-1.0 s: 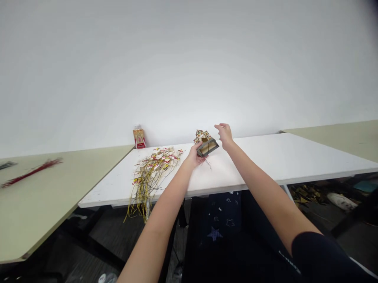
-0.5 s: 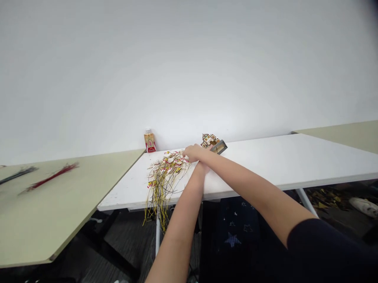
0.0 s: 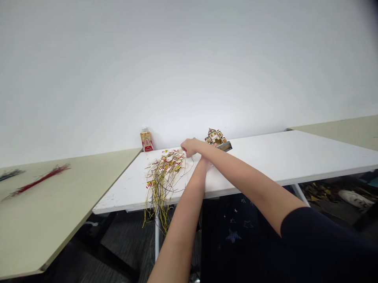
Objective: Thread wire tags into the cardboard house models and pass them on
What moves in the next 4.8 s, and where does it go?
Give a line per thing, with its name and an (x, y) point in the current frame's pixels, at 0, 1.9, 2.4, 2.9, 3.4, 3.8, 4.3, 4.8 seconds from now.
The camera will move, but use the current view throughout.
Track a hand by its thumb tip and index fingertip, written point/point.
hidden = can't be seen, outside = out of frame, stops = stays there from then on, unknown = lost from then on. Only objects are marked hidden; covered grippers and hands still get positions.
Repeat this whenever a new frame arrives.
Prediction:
cardboard house model with gray base: (218, 140) (212, 143) (213, 142) (208, 140) (204, 138) (203, 136) (201, 135) (209, 138)
wire with red and yellow tag: (184, 151) (228, 82) (233, 89) (224, 106) (222, 134) (227, 122) (219, 129) (221, 145)
left hand: (213, 143)/(212, 142) (205, 140)/(209, 143) (206, 142)/(210, 143) unknown
right hand: (189, 157)/(185, 153) (222, 71)/(226, 80) (227, 80)/(230, 89) (215, 112)/(222, 112) (215, 136)/(220, 134) (221, 125)/(224, 120) (214, 135)/(214, 128) (214, 145)/(219, 143)

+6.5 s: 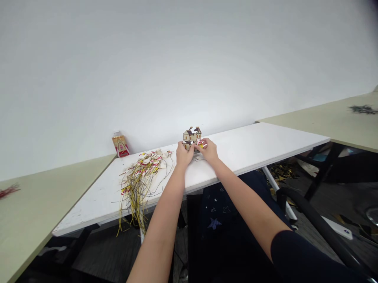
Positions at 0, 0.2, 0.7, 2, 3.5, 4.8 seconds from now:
cardboard house model with gray base: (192, 138) (193, 139) (190, 141) (190, 144) stops

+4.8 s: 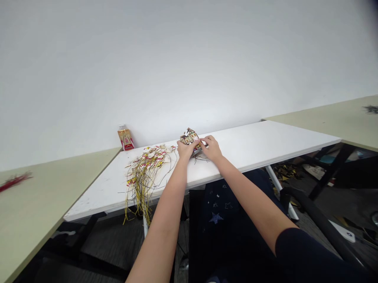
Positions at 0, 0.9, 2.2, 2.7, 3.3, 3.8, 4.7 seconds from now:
cardboard house model with gray base: (191, 140) (189, 136) (198, 142) stops
wire with red and yellow tag: (203, 143) (195, 142) (196, 142) (201, 145) stops
left hand: (198, 140)/(184, 141) (192, 135)/(181, 135) (199, 142)/(197, 137) (202, 146)/(201, 141) (201, 144)/(194, 133) (201, 144)/(196, 134) (203, 147)/(201, 134)
right hand: (201, 143)/(198, 140) (194, 139)/(195, 142) (202, 139)/(201, 142) (203, 136)/(206, 145) (201, 137)/(203, 141) stops

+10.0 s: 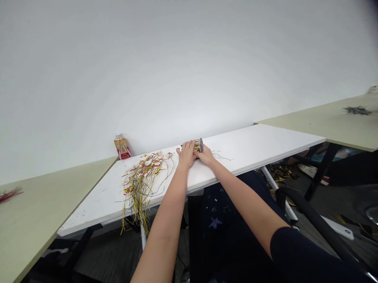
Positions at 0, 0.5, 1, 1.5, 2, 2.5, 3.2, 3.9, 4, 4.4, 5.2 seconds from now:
right hand: (194, 152)/(195, 145) (193, 151)/(195, 146) (198, 153)/(196, 144) (200, 152)/(198, 143) (200, 149)/(199, 143) (199, 149)/(199, 142) (199, 150)/(198, 144) (198, 150)/(198, 144) (197, 149)/(198, 143) (198, 147)/(200, 141) (199, 144)/(201, 145)

